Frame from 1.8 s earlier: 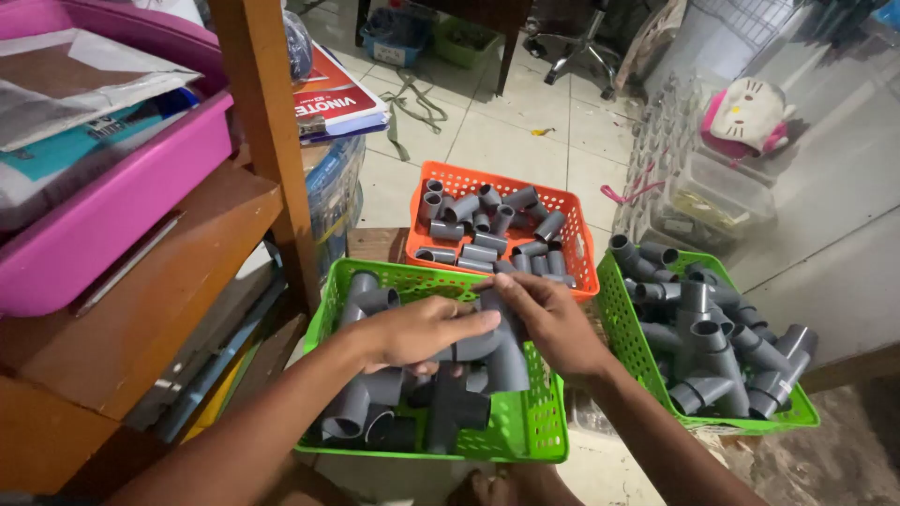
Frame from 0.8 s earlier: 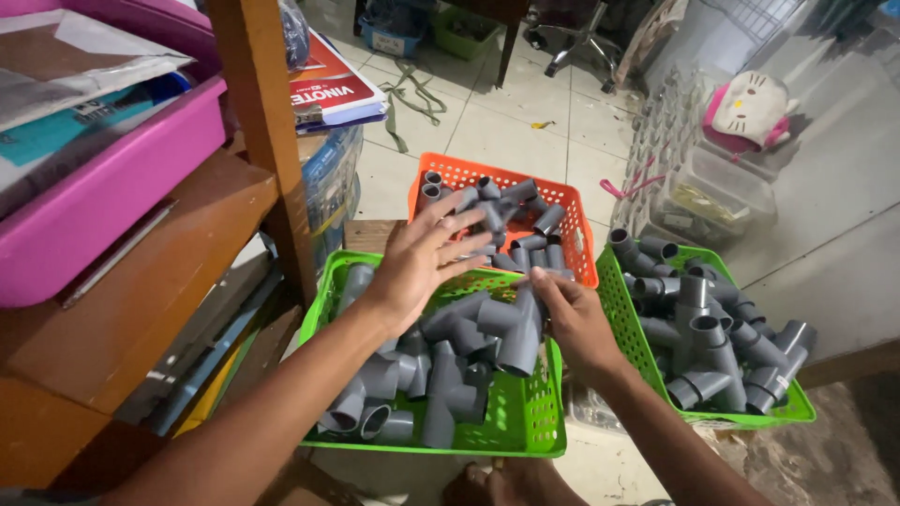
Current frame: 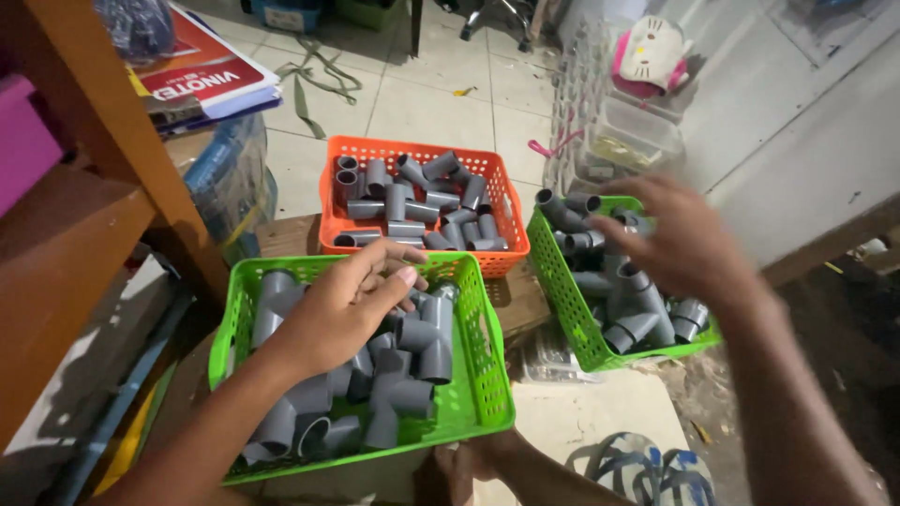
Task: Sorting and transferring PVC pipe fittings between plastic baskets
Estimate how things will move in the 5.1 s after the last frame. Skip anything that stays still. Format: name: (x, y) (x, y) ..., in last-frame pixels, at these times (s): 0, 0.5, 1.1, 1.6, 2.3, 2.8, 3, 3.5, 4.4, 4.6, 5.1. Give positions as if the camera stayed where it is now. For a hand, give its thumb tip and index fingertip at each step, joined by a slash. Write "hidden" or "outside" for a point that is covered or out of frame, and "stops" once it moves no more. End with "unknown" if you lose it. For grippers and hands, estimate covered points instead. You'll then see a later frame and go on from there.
grey PVC tee with white label: (689, 316) (698, 297) (703, 286) (719, 275) (387, 223) (397, 282) (395, 279) (415, 344) (446, 266) (464, 263) (445, 306)
short grey PVC pipe piece: hidden hidden hidden (711, 236) (398, 173) (450, 243) (472, 209) (438, 191) hidden hidden hidden
short grey PVC pipe piece: hidden hidden hidden hidden (341, 235) (365, 232) (361, 230) (412, 277) (409, 275) (419, 268) (463, 229)
left hand: (408, 276)/(425, 267) (413, 287)/(424, 276) (407, 283)/(419, 270) (405, 278)/(418, 270) (397, 226)/(409, 231) (405, 243)/(417, 261) (405, 239)/(417, 262) (437, 323)/(436, 324) (407, 283)/(413, 259) (404, 276)/(407, 265) (396, 248)/(403, 213)
right hand: (589, 224)/(597, 194) (675, 288)/(709, 264) (681, 305)/(691, 275) (713, 274)/(697, 256) (386, 285)/(380, 190) (444, 206)/(436, 239) (489, 169)/(476, 203) (400, 262)/(391, 259) (484, 252)/(476, 261) (501, 248)/(497, 267) (478, 284)/(475, 286)

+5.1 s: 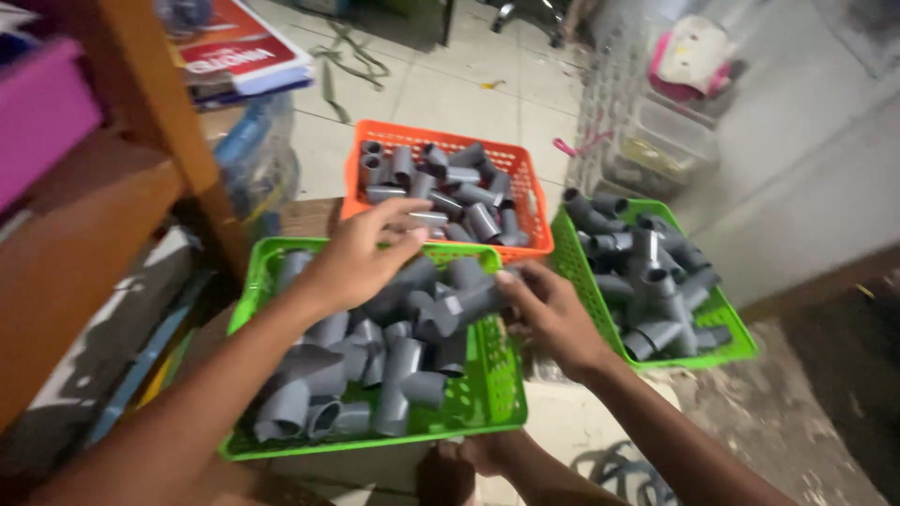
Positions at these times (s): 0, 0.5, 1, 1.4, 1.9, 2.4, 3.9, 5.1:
grey PVC tee with white label: (464, 298) (390, 330) stops
grey PVC tee fitting: (665, 316) (665, 316) (664, 314) (673, 307) (696, 258) (404, 255) (433, 372) (506, 244)
short grey PVC pipe piece: hidden hidden hidden hidden (683, 202) (378, 201) (449, 307) hidden
left hand: (418, 236)/(426, 201) (422, 267)/(436, 246) (428, 271)/(438, 266) (430, 270)/(440, 266) (432, 257)/(447, 242) (424, 205)/(431, 223) (460, 343)/(450, 343) (416, 228)/(407, 189)
right hand: (497, 279)/(494, 281) (613, 235)/(616, 205) (658, 311)/(662, 307) (679, 296)/(663, 295) (705, 221)/(682, 241) (429, 245)/(423, 217) (466, 305)/(437, 305) (526, 259)/(509, 266)

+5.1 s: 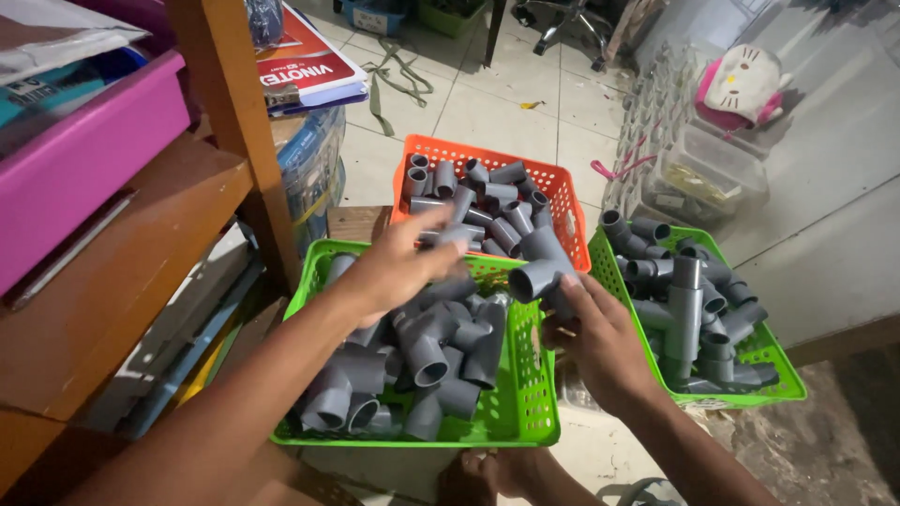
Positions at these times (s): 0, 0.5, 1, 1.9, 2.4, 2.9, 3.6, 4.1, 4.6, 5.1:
grey PVC tee fitting: (546, 267) (493, 341) (487, 347) (495, 386) stops
grey PVC tee fitting: (682, 316) (682, 316) (682, 316) (682, 316) (691, 324) (706, 314) (603, 220) (435, 233) (432, 256) (455, 340)
short grey PVC pipe piece: hidden hidden hidden hidden hidden hidden (595, 301) (505, 292) (526, 304) hidden
short grey PVC pipe piece: (686, 271) (686, 271) (686, 271) (686, 271) (690, 279) (716, 267) (600, 136) (399, 179) (409, 194) (461, 264)
right hand: (566, 283)/(548, 289) (514, 356)/(504, 323) (519, 370)/(509, 322) (694, 331)/(734, 310) (664, 362)/(700, 337) (679, 356)/(707, 333) (585, 285)/(575, 247) (487, 288)/(493, 244) (520, 287)/(525, 301) (534, 275)/(526, 249)

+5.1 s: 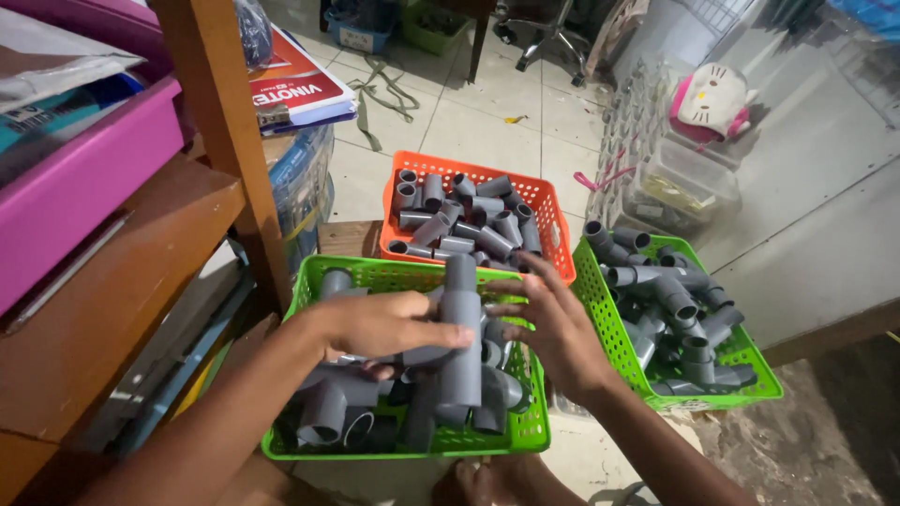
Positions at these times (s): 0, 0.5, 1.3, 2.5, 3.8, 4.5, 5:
grey PVC tee fitting: (458, 344) (468, 398) (465, 397) (490, 346) (491, 302) (472, 315) (472, 315)
short grey PVC pipe piece: (460, 273) (490, 327) (494, 322) (523, 231) hidden hidden hidden
grey PVC tee with white label: (669, 292) (669, 292) (669, 292) (669, 292) (669, 292) (679, 275) (662, 275)
left hand: (472, 339)/(451, 353) (487, 392)/(444, 402) (485, 380)/(437, 417) (496, 341)/(470, 368) (419, 234)/(436, 211) (439, 274)/(449, 264) (439, 278)/(446, 273)
right hand: (528, 281)/(519, 257) (494, 299)/(472, 314) (504, 298)/(477, 318) (545, 260)/(550, 233) (487, 338)/(492, 270) (662, 283)/(679, 252) (647, 301)/(654, 262)

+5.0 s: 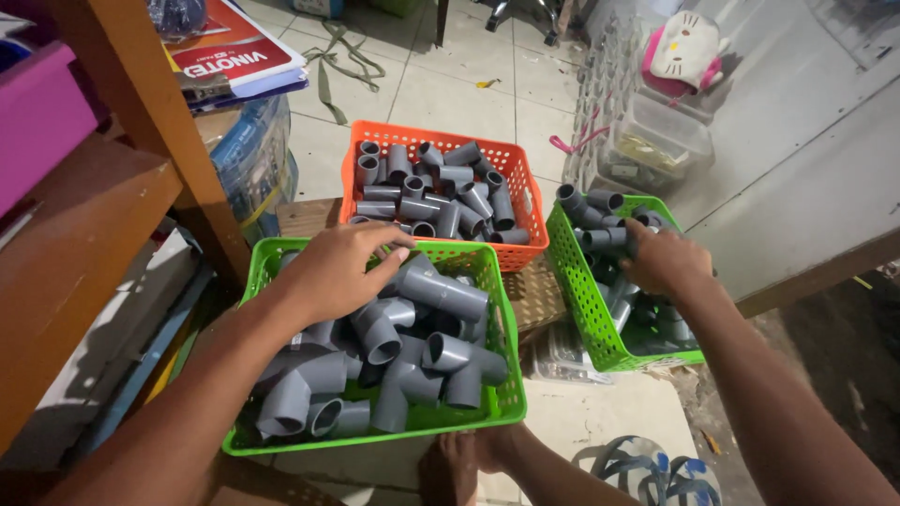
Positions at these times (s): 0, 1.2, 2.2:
grey PVC tee with white label: (636, 236) (418, 265) (425, 284)
left hand: (401, 254)/(409, 249) (422, 219)/(428, 214) (425, 266)/(434, 244)
right hand: (622, 263)/(628, 224) (436, 304)/(419, 231) (513, 249)/(501, 214)

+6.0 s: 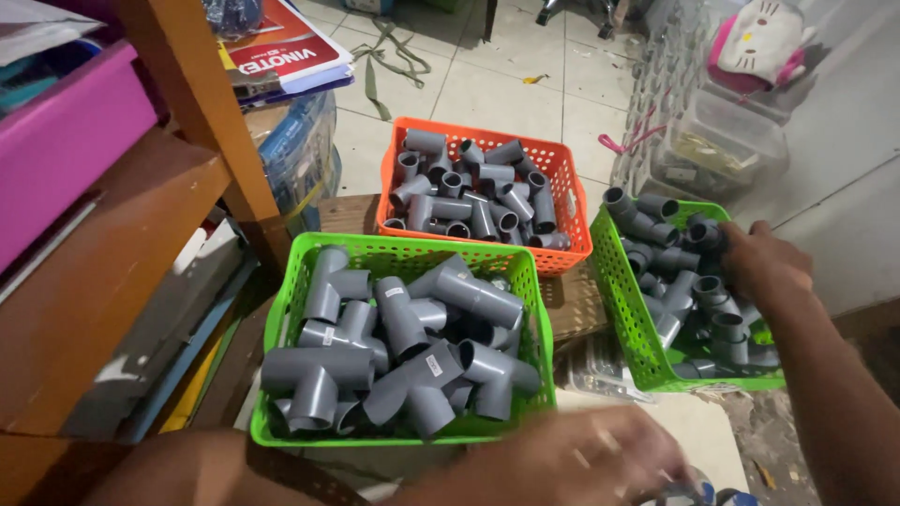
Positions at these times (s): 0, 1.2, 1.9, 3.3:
grey PVC tee with white label: (714, 242) (678, 222) (451, 295) (464, 414)
short grey PVC pipe piece: hidden hidden (518, 318) (525, 301)
right hand: (726, 266)/(721, 242) (718, 239)/(686, 227) (522, 305)/(513, 312) (550, 278)/(543, 303)

